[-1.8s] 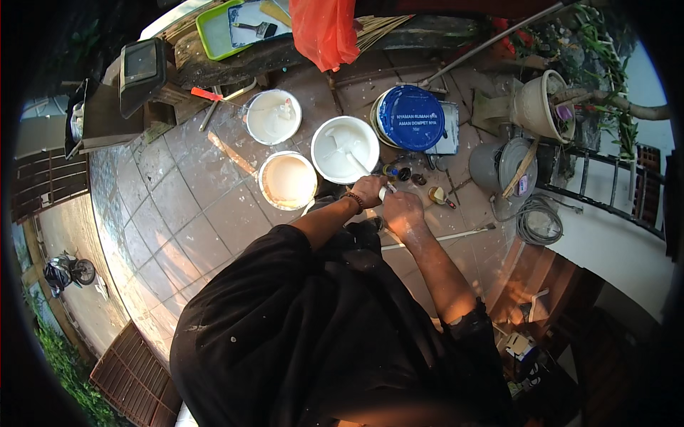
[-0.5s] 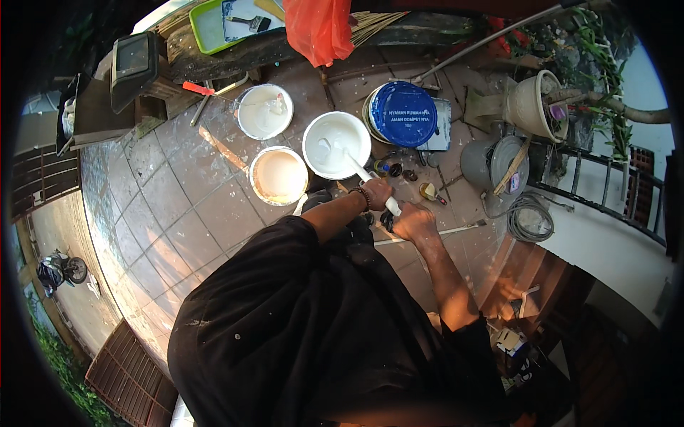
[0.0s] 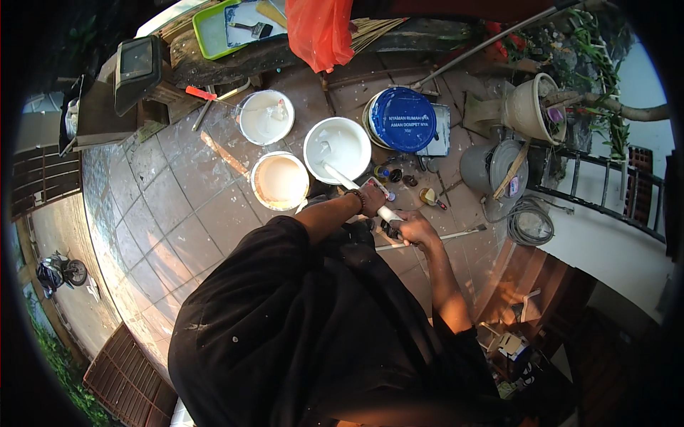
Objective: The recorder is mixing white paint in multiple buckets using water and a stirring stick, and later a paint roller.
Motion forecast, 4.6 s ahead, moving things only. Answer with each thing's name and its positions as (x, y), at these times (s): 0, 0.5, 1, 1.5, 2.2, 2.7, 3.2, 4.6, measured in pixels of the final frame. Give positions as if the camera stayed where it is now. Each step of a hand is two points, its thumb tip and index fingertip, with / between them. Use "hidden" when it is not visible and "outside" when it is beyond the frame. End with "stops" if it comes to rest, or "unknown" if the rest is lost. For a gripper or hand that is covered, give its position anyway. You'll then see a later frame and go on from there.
white PVC stirring pipe: (356, 190) (365, 181) (359, 195) (351, 170) (373, 171) (370, 185) (354, 193) (363, 176)
left hand: (372, 214)/(373, 208) (380, 203)/(383, 200) (372, 223)/(374, 218) (370, 190)/(372, 179) (391, 193)/(392, 186) (384, 211)/(387, 202) (369, 217)/(374, 209) (369, 194)/(377, 185)
right hand: (392, 225)/(389, 222) (394, 226)/(397, 213) (388, 232)/(393, 227) (382, 204)/(383, 195) (404, 215)/(409, 207) (400, 233)/(405, 213) (388, 223)/(387, 224) (389, 216)/(389, 206)

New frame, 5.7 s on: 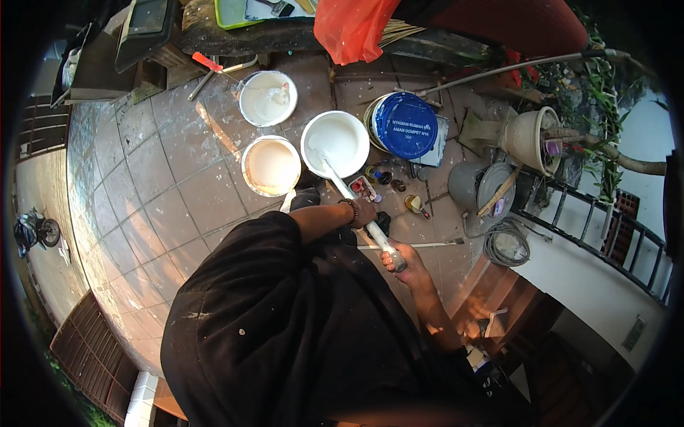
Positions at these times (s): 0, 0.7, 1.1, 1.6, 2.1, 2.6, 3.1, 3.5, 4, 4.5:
white PVC stirring pipe: (353, 200) (359, 188) (358, 184) (356, 194) (371, 190) (364, 186) (355, 201) (358, 214) (359, 211) (362, 219)
left hand: (358, 222)/(366, 220) (362, 209)/(370, 204) (363, 206)/(374, 194) (369, 217)/(376, 209) (382, 210)/(386, 206) (375, 206)/(377, 201) (363, 224)/(365, 219) (365, 239)/(367, 235) (367, 233)/(367, 229) (372, 239)/(371, 234)
right hand: (389, 238)/(382, 246) (375, 224)/(371, 225) (372, 227)/(370, 224) (385, 238)/(380, 229) (395, 234)/(393, 226) (389, 235)/(389, 218) (377, 247)/(373, 233) (383, 267)/(377, 254) (374, 262)/(375, 256) (381, 270)/(380, 265)

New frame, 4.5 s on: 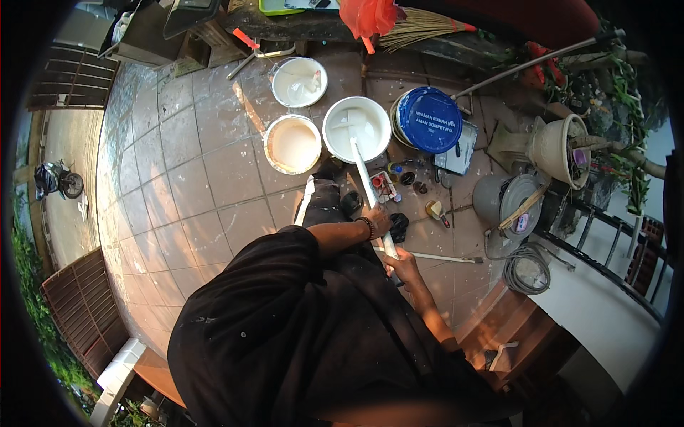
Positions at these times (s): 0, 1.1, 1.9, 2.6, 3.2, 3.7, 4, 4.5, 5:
white PVC stirring pipe: (373, 202) (381, 200) (389, 207) (383, 193) (405, 190) (399, 193) (401, 196) (396, 196) (412, 184)
left hand: (382, 229)/(383, 223) (392, 231)/(391, 227) (402, 246)/(408, 241) (393, 224)/(393, 220) (364, 172)/(365, 158) (333, 137)/(332, 119) (334, 138)/(333, 118) (335, 147)/(336, 127) (336, 145)/(332, 128)
right hand: (384, 256)/(384, 252) (393, 263)/(400, 250) (412, 284)/(421, 262) (396, 254)/(405, 242) (445, 253)/(450, 243) (448, 260)/(452, 253) (450, 261)/(454, 254) (450, 263)/(454, 253) (457, 237)/(459, 226)

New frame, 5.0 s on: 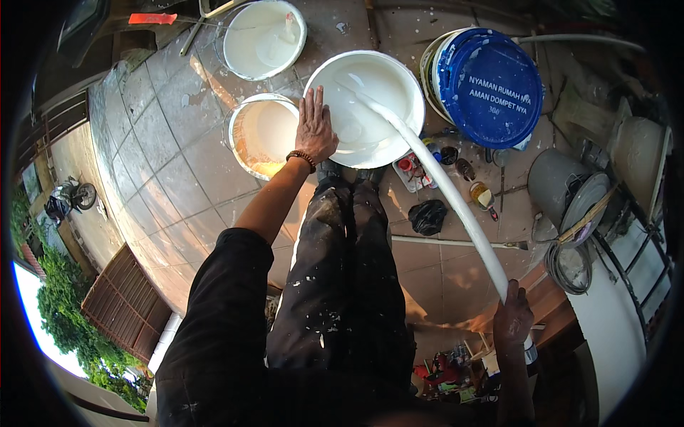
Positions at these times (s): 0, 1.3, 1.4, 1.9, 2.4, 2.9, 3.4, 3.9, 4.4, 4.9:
white PVC stirring pipe: (454, 197) (480, 186) (481, 188) (474, 194) (474, 199) (472, 197) (469, 200) (466, 209) (461, 216) (460, 214)
paint-coated plastic cup: (345, 123) (345, 123) (345, 123) (345, 123) (345, 123) (345, 123) (335, 117) (326, 112) (321, 127) (334, 159)
left hand: (330, 133)/(321, 107) (333, 141)/(326, 119) (338, 144)/(331, 119) (343, 139)/(343, 109) (351, 118)/(353, 102) unknown
right hand: (506, 299)/(512, 287) (575, 296)/(580, 276) (571, 302)/(575, 283) (557, 306)/(559, 290) (553, 308)/(556, 295) (553, 307)/(555, 293) (543, 309)/(546, 296) (522, 318)/(528, 306) (503, 312)/(509, 297) (499, 309)/(506, 295)

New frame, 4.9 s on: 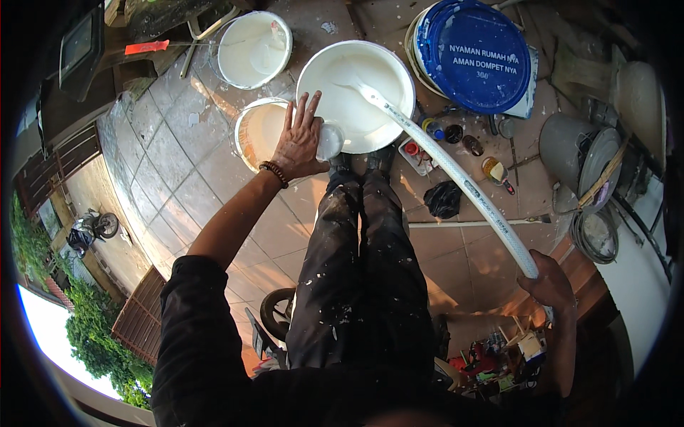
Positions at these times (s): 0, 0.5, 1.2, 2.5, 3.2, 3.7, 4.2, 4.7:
white PVC stirring pipe: (467, 185) (469, 185) (469, 186) (463, 184) (440, 183) (427, 191) (421, 191) (414, 187)
paint-coated plastic cup: (327, 141) (329, 134) (331, 121) (307, 98) (308, 95) (314, 98) stops
left hand: (325, 161)/(318, 122) (329, 153)/(312, 115) (329, 142)/(311, 108) (325, 112)/(286, 91) (330, 108)/(288, 86) (336, 113)/(301, 91) stops
right hand: (521, 280)/(528, 264) (522, 280)/(528, 265) (524, 276)/(528, 266) (519, 277)/(523, 266) (494, 289)/(504, 261) (469, 293)/(478, 257) (459, 286)/(467, 249) (453, 284)/(460, 245)

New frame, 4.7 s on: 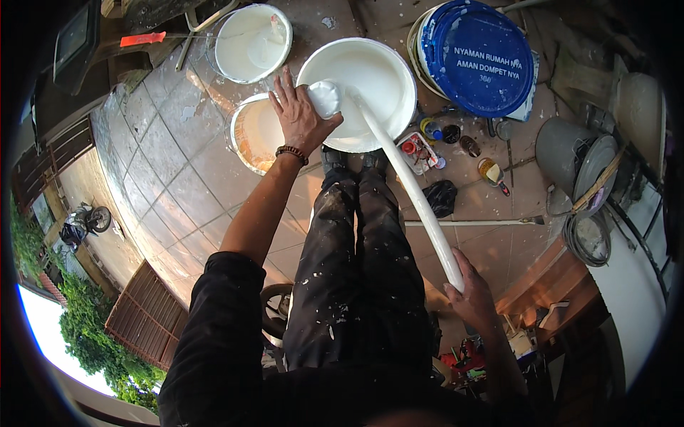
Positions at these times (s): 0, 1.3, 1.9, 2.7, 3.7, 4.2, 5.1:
paint-coated plastic cup: (325, 98) (321, 97) (317, 93) (315, 93) (327, 89) (331, 89) (338, 91)
left hand: (336, 115)/(303, 89) (331, 115)/(298, 88) (328, 108)/(291, 83) (326, 108)/(290, 85) (321, 102)/(300, 98) (317, 96)/(317, 104) (326, 89)/(327, 104)
right hand: (449, 286)/(458, 247) (442, 269)/(463, 234) (442, 268)/(459, 236) (442, 268)/(456, 235) (441, 265)/(455, 232) (441, 264)/(455, 230) (438, 259)/(452, 227)

